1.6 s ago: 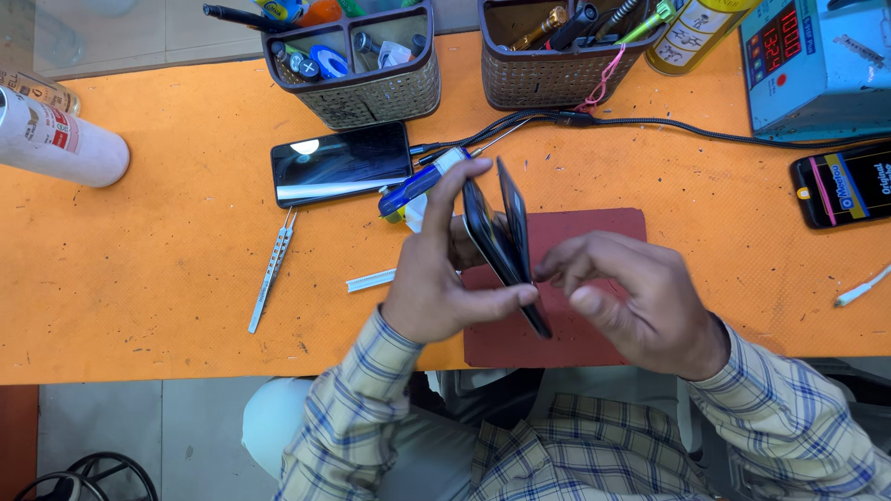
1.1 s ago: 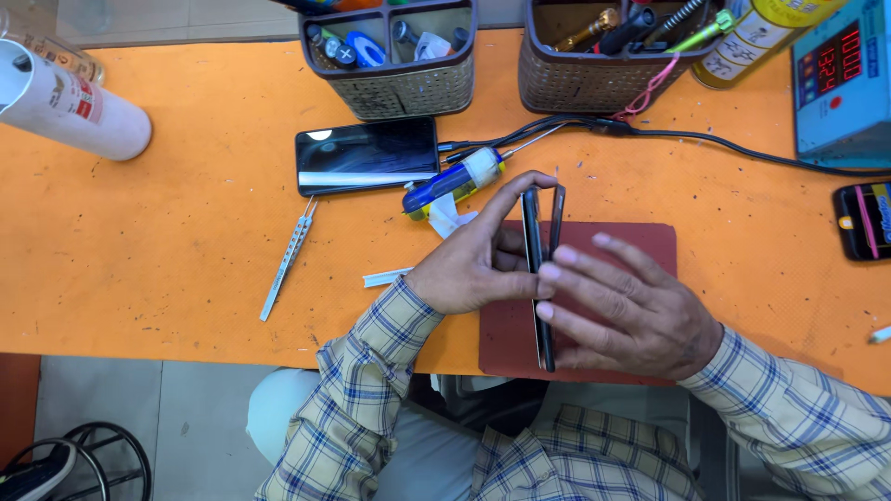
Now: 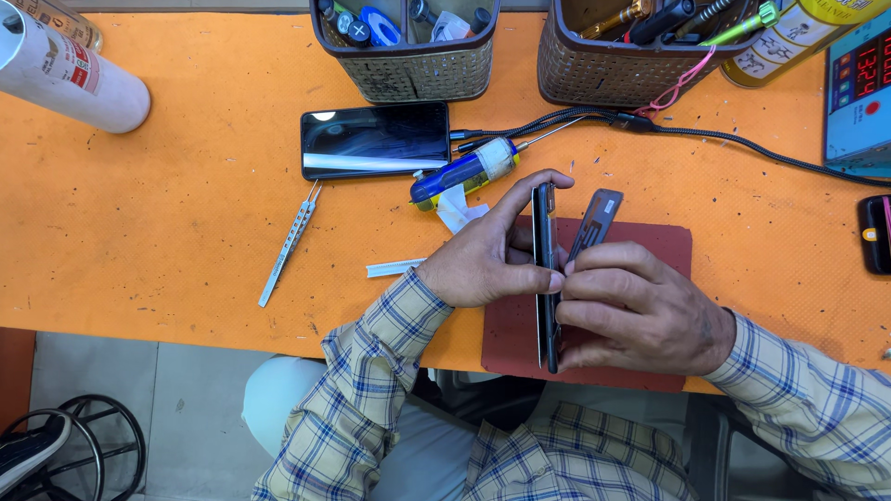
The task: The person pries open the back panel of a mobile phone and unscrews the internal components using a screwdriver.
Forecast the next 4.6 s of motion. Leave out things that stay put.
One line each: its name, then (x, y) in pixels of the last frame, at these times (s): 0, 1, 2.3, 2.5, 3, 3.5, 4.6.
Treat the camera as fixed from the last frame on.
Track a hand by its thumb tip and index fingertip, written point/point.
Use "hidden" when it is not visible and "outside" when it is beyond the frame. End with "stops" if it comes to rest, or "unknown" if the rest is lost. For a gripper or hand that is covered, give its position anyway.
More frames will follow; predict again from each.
black smartphone body with exposed battery: (544, 276) (543, 273) (543, 276) (539, 277) (530, 282) (517, 299) (522, 303)
gray phone back panel: (582, 250) (577, 254) (571, 260) (566, 264) (553, 273) (536, 286) (538, 287)
left hand: (557, 285)/(566, 184) (555, 283)/(564, 181) (556, 286)/(568, 181) (557, 292)/(569, 177) (548, 318)/(531, 179) (551, 331)/(532, 246) (555, 329)/(513, 245)
right hand: (567, 362)/(563, 310) (566, 363)/(554, 326) (572, 365)/(548, 345) (578, 367)/(556, 350) (579, 371)/(557, 366) (563, 377)/(585, 306) (592, 347)/(584, 307)

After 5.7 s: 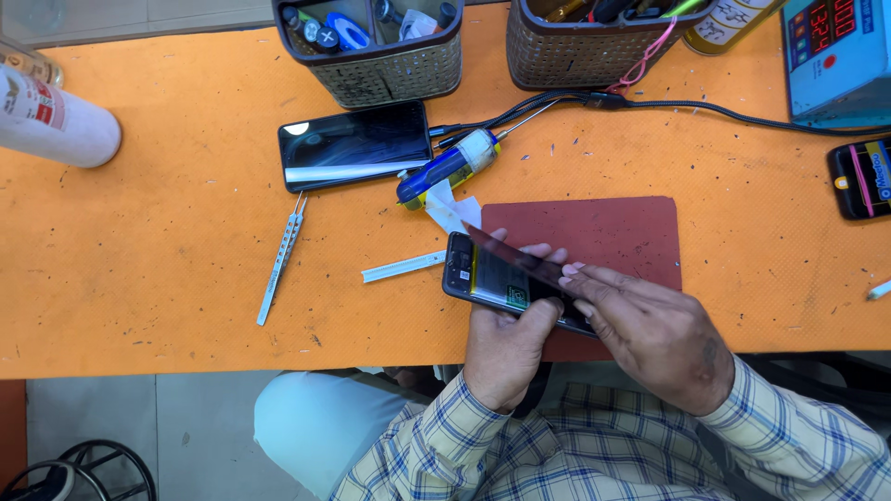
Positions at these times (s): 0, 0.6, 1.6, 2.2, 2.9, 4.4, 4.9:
black smartphone body with exposed battery: (518, 287) (521, 288) (522, 289) (517, 293) (524, 292) (479, 300) (543, 347)
gray phone back panel: (532, 267) (538, 261) (542, 260) (541, 274) (610, 224) (590, 210) (576, 209)
left hand: (555, 304)/(505, 233) (556, 302)/(533, 240) (553, 297)/(519, 238) (549, 289)/(514, 241) (547, 284)/(510, 240) (453, 292)/(454, 242) (537, 353)/(530, 289)
right hand: (585, 311)/(572, 275) (589, 303)/(586, 279) (610, 305)/(597, 274) (591, 309)/(575, 268) (599, 262)/(598, 256) (637, 219)/(653, 187) (569, 395)/(546, 272)

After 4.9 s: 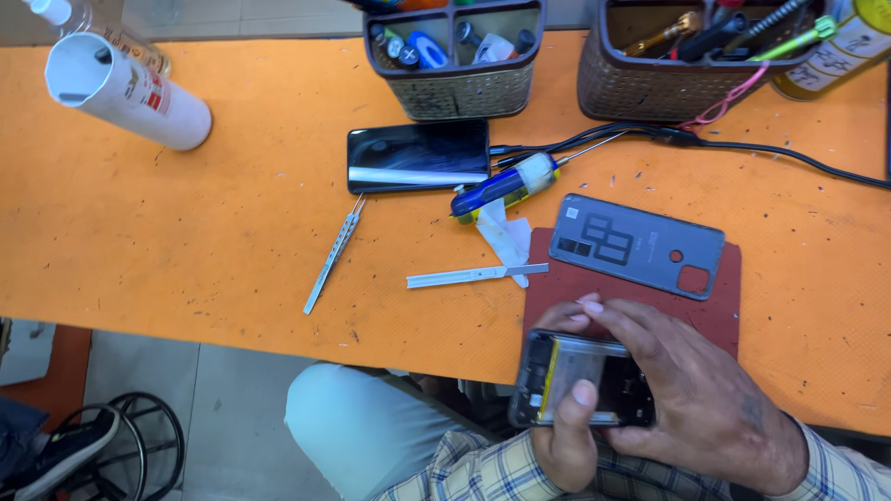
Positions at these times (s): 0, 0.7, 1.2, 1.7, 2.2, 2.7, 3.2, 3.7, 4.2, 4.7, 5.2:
black smartphone body with exposed battery: (588, 383) (581, 340) (586, 329) (583, 327) (603, 330) stops
small gray screwdriver with red cap: (724, 31) (724, 31) (724, 31) (724, 31) (724, 31) (724, 31) hidden hidden hidden (633, 297) hidden
silver utility knife: (476, 274) (476, 274) (476, 274) (476, 274) (481, 261) (445, 267) (423, 274) stops
left hand: (581, 388)/(580, 320) (521, 325)/(511, 283) (526, 313)/(512, 273) (525, 317)/(510, 276) (465, 278)/(455, 255) (455, 265)/(435, 235) outside unknown
right hand: (607, 435)/(599, 306) (606, 387)/(586, 288) (607, 373)/(603, 282) (612, 374)/(601, 283) (750, 251)/(781, 187) (748, 156)/(757, 138) (725, 177)/(734, 148) (696, 233)/(691, 208) (655, 250)/(654, 231) (684, 274)/(676, 256) (686, 266)/(674, 241)

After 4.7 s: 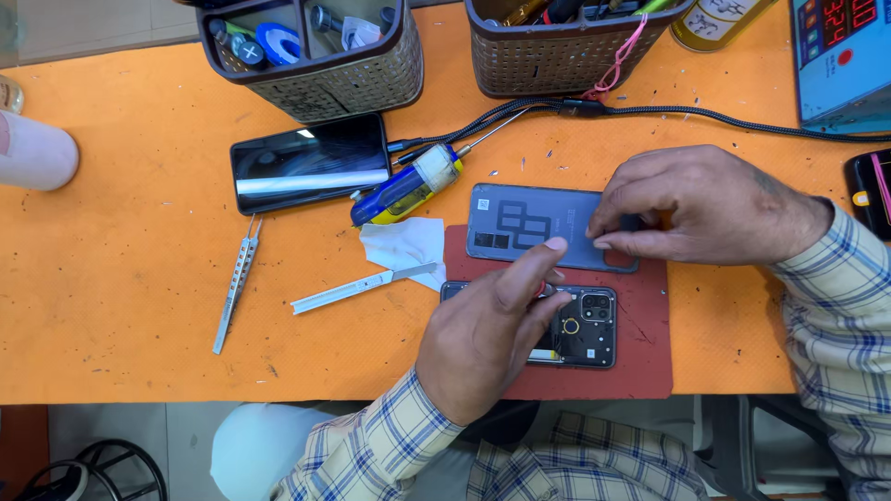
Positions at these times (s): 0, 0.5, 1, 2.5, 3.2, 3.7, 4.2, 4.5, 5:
small gray screwdriver with red cap: (544, 289) hidden hidden hidden (562, 278) (579, 279) hidden hidden hidden
left hand: (558, 303)/(543, 240) (576, 328)/(601, 282) (595, 313)/(607, 268) (587, 303)/(606, 247) (578, 290)/(567, 232) (597, 292)/(583, 229) (622, 295)/(640, 250) (623, 300)/(649, 251) (609, 298)/(638, 248)
right hand: (607, 254)/(597, 235) (609, 245)/(595, 219) (595, 264)/(575, 179) (600, 285)/(589, 254) (593, 302)/(575, 273) (592, 265)/(575, 248) (615, 257)/(581, 234) (609, 257)/(585, 236) (606, 264)/(590, 237)

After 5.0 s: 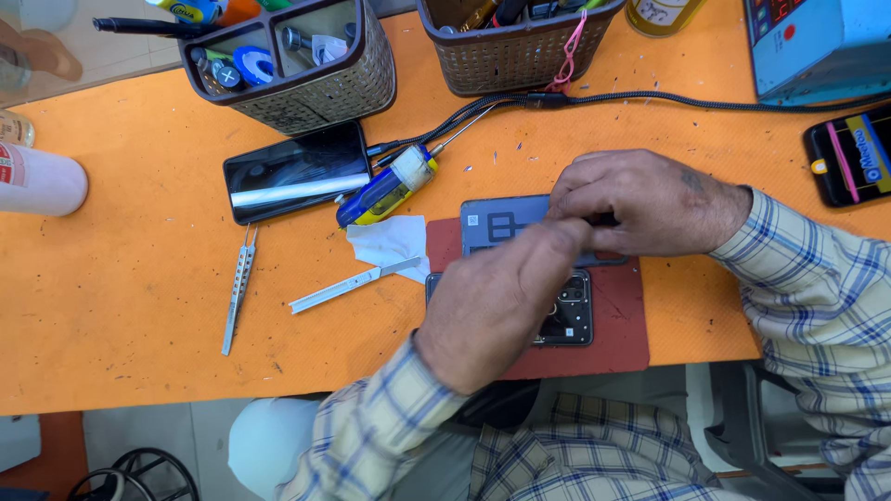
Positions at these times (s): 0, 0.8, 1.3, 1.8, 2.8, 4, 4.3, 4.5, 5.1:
small gray screwdriver with red cap: hidden hidden (520, 253) (558, 267) hidden hidden (500, 251) (471, 259) (506, 312)
left hand: (565, 282)/(583, 232) (562, 281)/(572, 235) (548, 265)/(519, 216) (585, 281)/(567, 218) (614, 292)/(629, 248) (585, 288)/(598, 235) (532, 259)/(483, 211) (507, 265)/(441, 222) (528, 315)/(486, 271)
right hand: (572, 251)/(556, 226) (580, 269)/(557, 253) (575, 280)/(558, 257) (566, 254)/(555, 234) (591, 252)/(564, 228) (597, 262)/(571, 237) (584, 285)/(561, 261) (559, 272)/(555, 256) (557, 253)/(541, 237)

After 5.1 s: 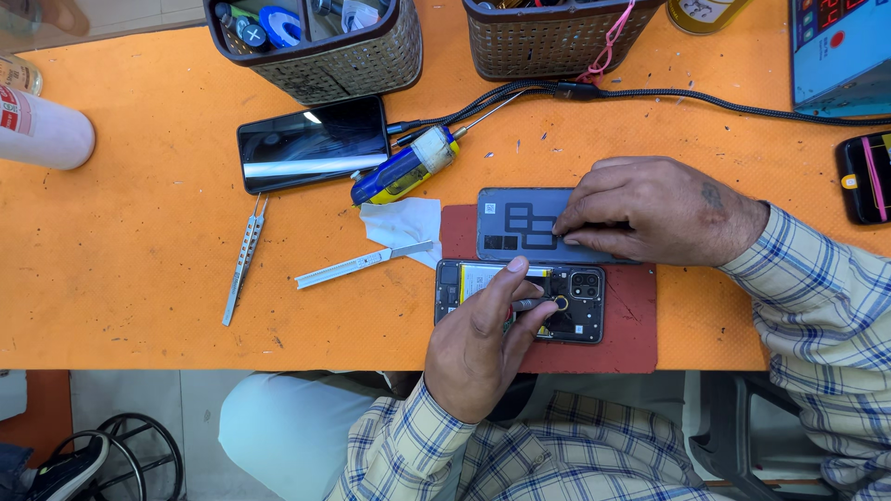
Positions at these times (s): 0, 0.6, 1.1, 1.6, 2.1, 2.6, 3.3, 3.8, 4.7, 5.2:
small gray screwdriver with red cap: (528, 303) hidden hidden hidden (518, 276) (496, 254) (527, 293) hidden hidden hidden
left hand: (547, 308)/(513, 259) (562, 315)/(570, 279) (561, 314)/(565, 278) (565, 310)/(568, 278) (540, 287)/(515, 234) (525, 262)/(475, 203) (552, 309)/(533, 238) (579, 345)/(610, 294) (566, 319)/(571, 277) (562, 312)/(566, 262)
right hand: (579, 247)/(563, 230) (584, 218)/(576, 202) (583, 215)/(578, 198) (584, 214)/(579, 195) (584, 222)/(576, 203) (573, 238)/(564, 223) (573, 235)/(566, 221) (574, 231)/(565, 216) stops

